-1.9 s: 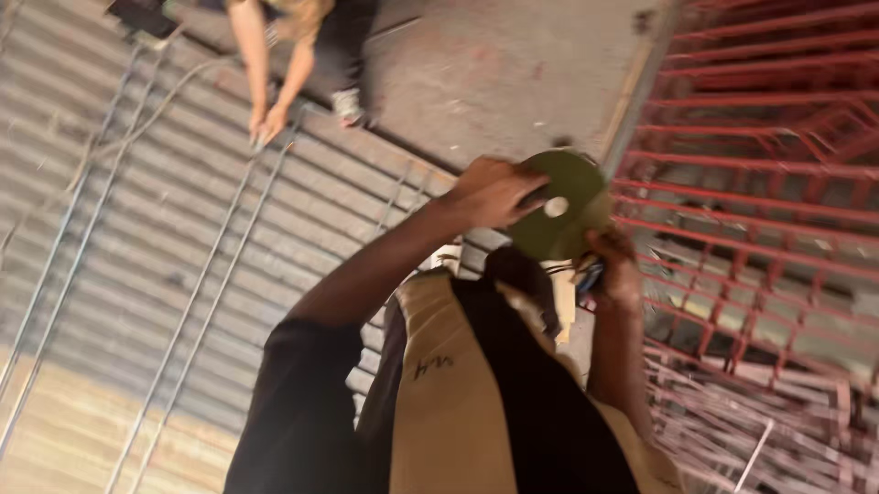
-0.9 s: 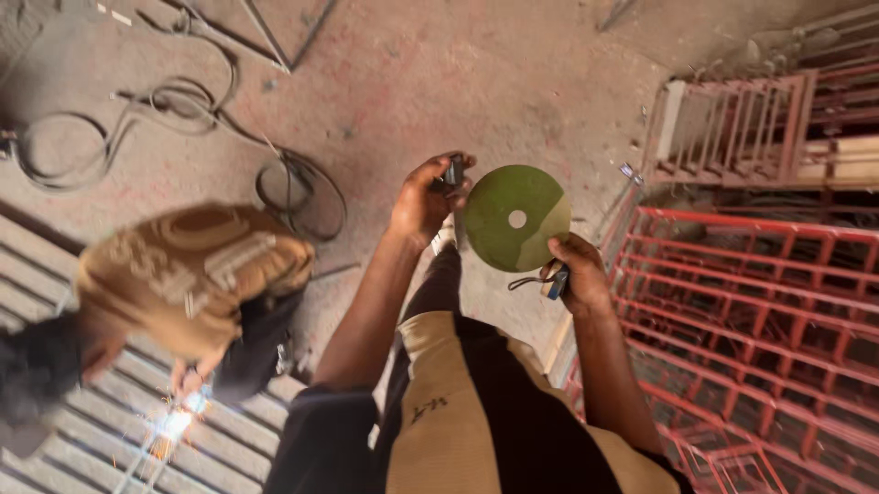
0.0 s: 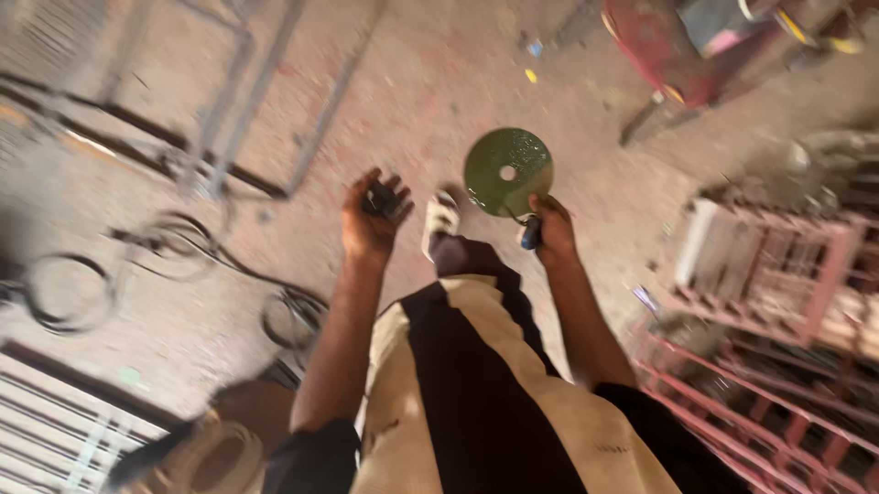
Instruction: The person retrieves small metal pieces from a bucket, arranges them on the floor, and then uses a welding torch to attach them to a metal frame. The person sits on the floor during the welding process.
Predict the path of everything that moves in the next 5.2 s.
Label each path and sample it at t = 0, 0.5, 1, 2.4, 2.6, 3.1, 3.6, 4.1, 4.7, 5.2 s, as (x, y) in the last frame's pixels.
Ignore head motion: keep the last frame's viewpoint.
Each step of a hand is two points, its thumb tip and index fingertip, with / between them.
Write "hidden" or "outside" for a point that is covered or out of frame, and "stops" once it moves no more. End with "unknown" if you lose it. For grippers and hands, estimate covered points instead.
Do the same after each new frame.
green cutting disc: (508, 173) (530, 121) (515, 94) (484, 9) stops
blue and black tape measure: (530, 232) (534, 87) (532, 1) outside outside outside outside outside hidden hidden
left hand: (363, 184)/(379, 173) outside outside outside outside outside outside outside (452, 57)/(452, 62) (403, 29)/(405, 34)
right hand: (532, 195)/(526, 191) (555, 44)/(545, 60) outside outside outside outside outside outside outside (609, 7)/(612, 18)

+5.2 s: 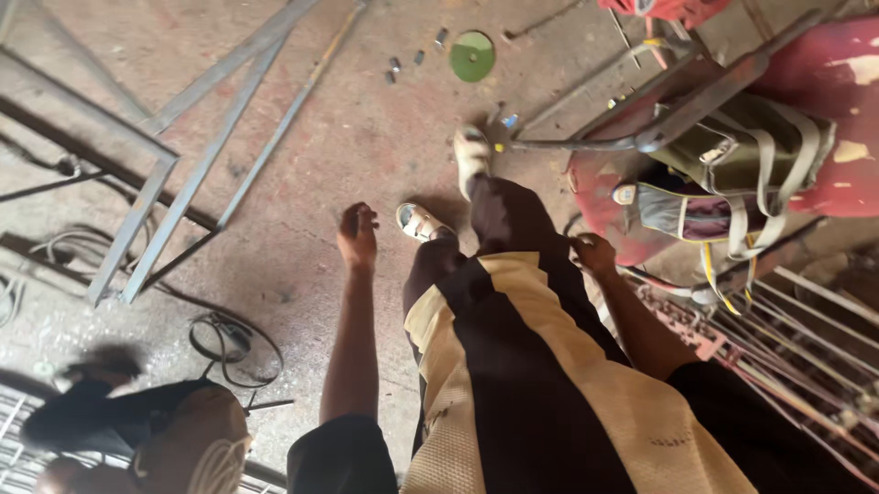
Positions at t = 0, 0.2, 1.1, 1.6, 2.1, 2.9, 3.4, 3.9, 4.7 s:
bent steel rebar rod: (541, 21) (541, 21) (541, 21) (556, 32) (518, 61) (412, 61) (411, 57) (416, 53) (421, 65)
left hand: (364, 207)/(366, 203) (375, 185)/(373, 185) (404, 74)/(394, 78) (396, 73)/(394, 73) (410, 68)/(414, 69) (406, 62)/(401, 56) stops
right hand: (570, 234)/(572, 235) (539, 152)/(538, 156) (545, 22)/(557, 21) (545, 42)/(550, 47) (527, 61)/(518, 72) (428, 80)/(431, 93) (425, 75)/(428, 84) (431, 72)/(433, 87) (437, 81)/(439, 97)

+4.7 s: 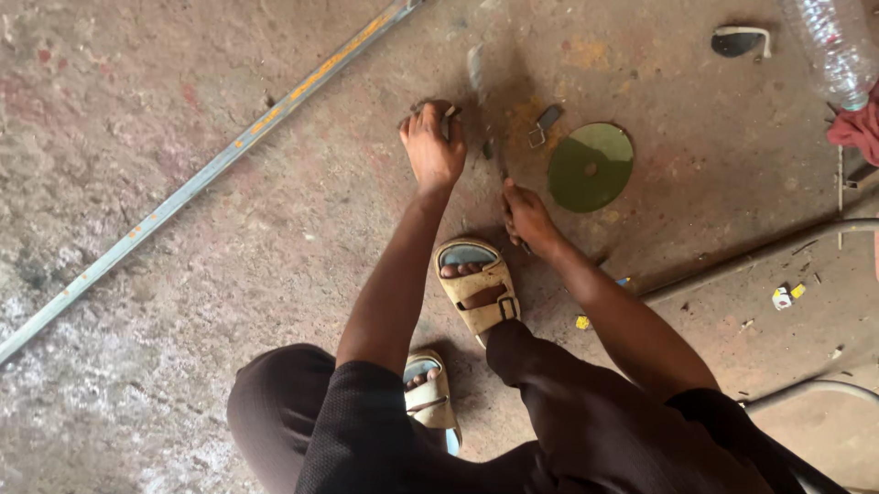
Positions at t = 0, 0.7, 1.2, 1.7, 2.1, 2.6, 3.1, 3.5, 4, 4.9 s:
bent steel rebar rod: (494, 148) (478, 136) (494, 130) (504, 120) (478, 136) (528, 130) (573, 154) (542, 168) (520, 148) (525, 136)
small grey metal piece: (448, 115) (459, 122) (467, 126) (466, 127) (462, 124) (458, 120) (450, 88) stops
left hand: (454, 119)/(449, 108) (459, 133)/(459, 121) (473, 124)/(464, 117) (471, 130)/(465, 121) (471, 133)/(465, 124) (463, 121)/(455, 110) (477, 160)/(497, 143) (491, 143)/(489, 133) (500, 142)/(497, 132) (498, 142)/(497, 132)
right hand: (511, 181)/(507, 210) (505, 163)/(504, 191) (514, 172)/(509, 202) (513, 166)/(505, 198) (505, 164)/(505, 200) (543, 170)/(523, 204) (578, 193)/(554, 221) (550, 204)/(536, 232) (532, 180)/(524, 209) (543, 173)/(534, 207)

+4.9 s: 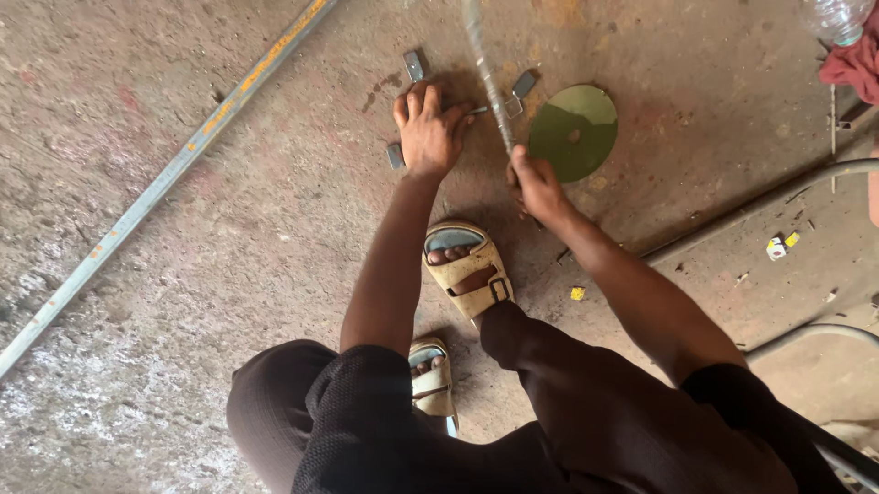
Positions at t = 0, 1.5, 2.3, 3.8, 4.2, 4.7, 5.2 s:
bent steel rebar rod: (499, 110) (519, 116) (471, 114) (519, 124) (577, 141) (541, 149) (521, 127)
small grey metal piece: (471, 113) hidden hidden (463, 104) (458, 70) stops
small grey metal piece: (525, 84) (525, 84) (525, 84) (525, 84) (525, 79) (511, 94) (491, 102)
left hand: (471, 118)/(469, 107) (444, 101)/(438, 92) (463, 120)/(456, 117) (463, 109)/(451, 105) (516, 90)/(513, 75) (507, 87)/(502, 78) (493, 103)/(481, 100)
right hand: (521, 148)/(515, 184) (522, 152)/(521, 173) (478, 157)/(494, 166) (524, 167)/(536, 171) (569, 185)/(569, 197) (545, 184)/(553, 197) (520, 163)/(525, 178)

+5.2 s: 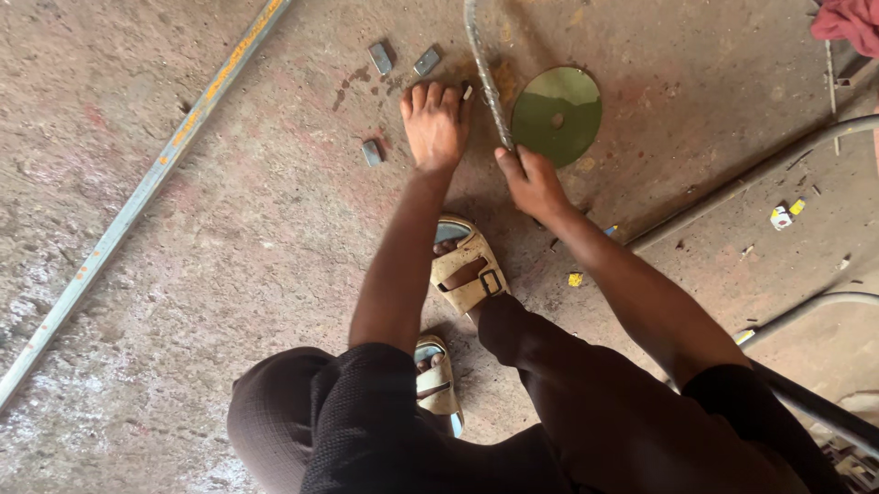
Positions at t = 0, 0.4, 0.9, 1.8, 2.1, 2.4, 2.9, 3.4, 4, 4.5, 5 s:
bent steel rebar rod: (499, 117) (498, 104) (499, 103) (506, 119) (504, 125) (504, 124) (522, 108) (500, 122) (517, 118) (471, 129) (483, 131)
small grey metal piece: (371, 152) (371, 152) (371, 152) (371, 152) (371, 152) (371, 152) (371, 152) (371, 152) (369, 156) (367, 160) (349, 136)
small grey metal piece: (464, 93) (462, 95) (465, 92) (466, 94) (465, 93) (464, 96) (464, 94) (462, 98) (435, 90) stops
left hand: (468, 94)/(456, 93) (466, 100)/(457, 102) (472, 98)/(459, 98) (470, 100)/(460, 97) (469, 93)/(458, 97) (468, 94)/(459, 95) (467, 99)/(456, 99) (466, 94)/(457, 96) (431, 93)/(388, 81) (378, 151)/(355, 158) (366, 122)/(361, 130)
right hand: (500, 154)/(508, 169) (489, 143)/(501, 158) (497, 129)/(509, 143) (510, 153)/(525, 165) (507, 147)/(521, 156) (508, 151)/(523, 159) (509, 152)/(520, 162) (505, 154)/(519, 162) (512, 151)/(518, 171) (478, 166)/(492, 179) (488, 170)/(499, 182)

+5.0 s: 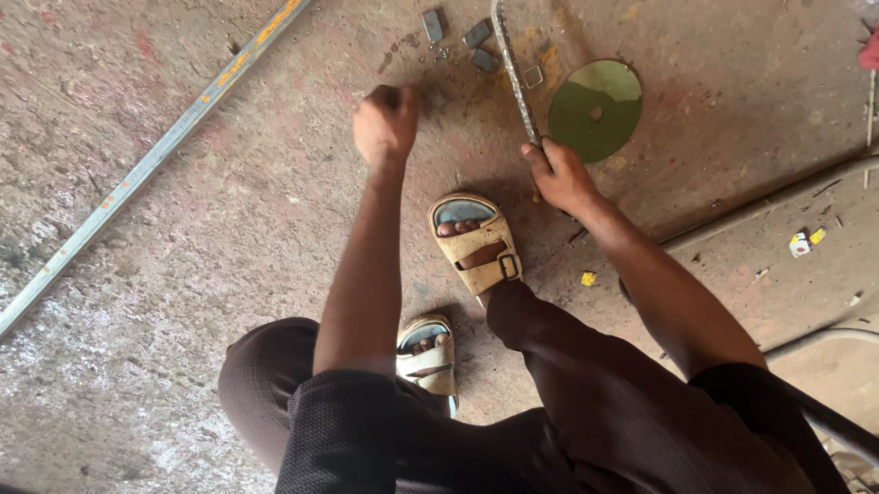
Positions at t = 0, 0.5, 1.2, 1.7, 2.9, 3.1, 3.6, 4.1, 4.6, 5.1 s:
bent steel rebar rod: (523, 107) (522, 112) (477, 125) (490, 103) (491, 109) (487, 117) (500, 106) (498, 112) (502, 103) (496, 107)
small grey metal piece: (389, 97) hidden hidden (443, 103) (455, 94) (449, 95) (457, 97) stops
left hand: (407, 86)/(400, 94) (422, 106)/(433, 86) (448, 103)/(441, 99) (449, 103)/(439, 102) (457, 101)/(449, 93) stops
right hand: (524, 148)/(532, 162) (528, 156)/(533, 167) (488, 154)/(504, 161) (495, 146)/(510, 156) (503, 141)/(519, 150) (505, 149)/(520, 159) (512, 147)/(530, 153) (506, 149)/(521, 157) (509, 140)/(524, 151) (507, 151)/(521, 160)

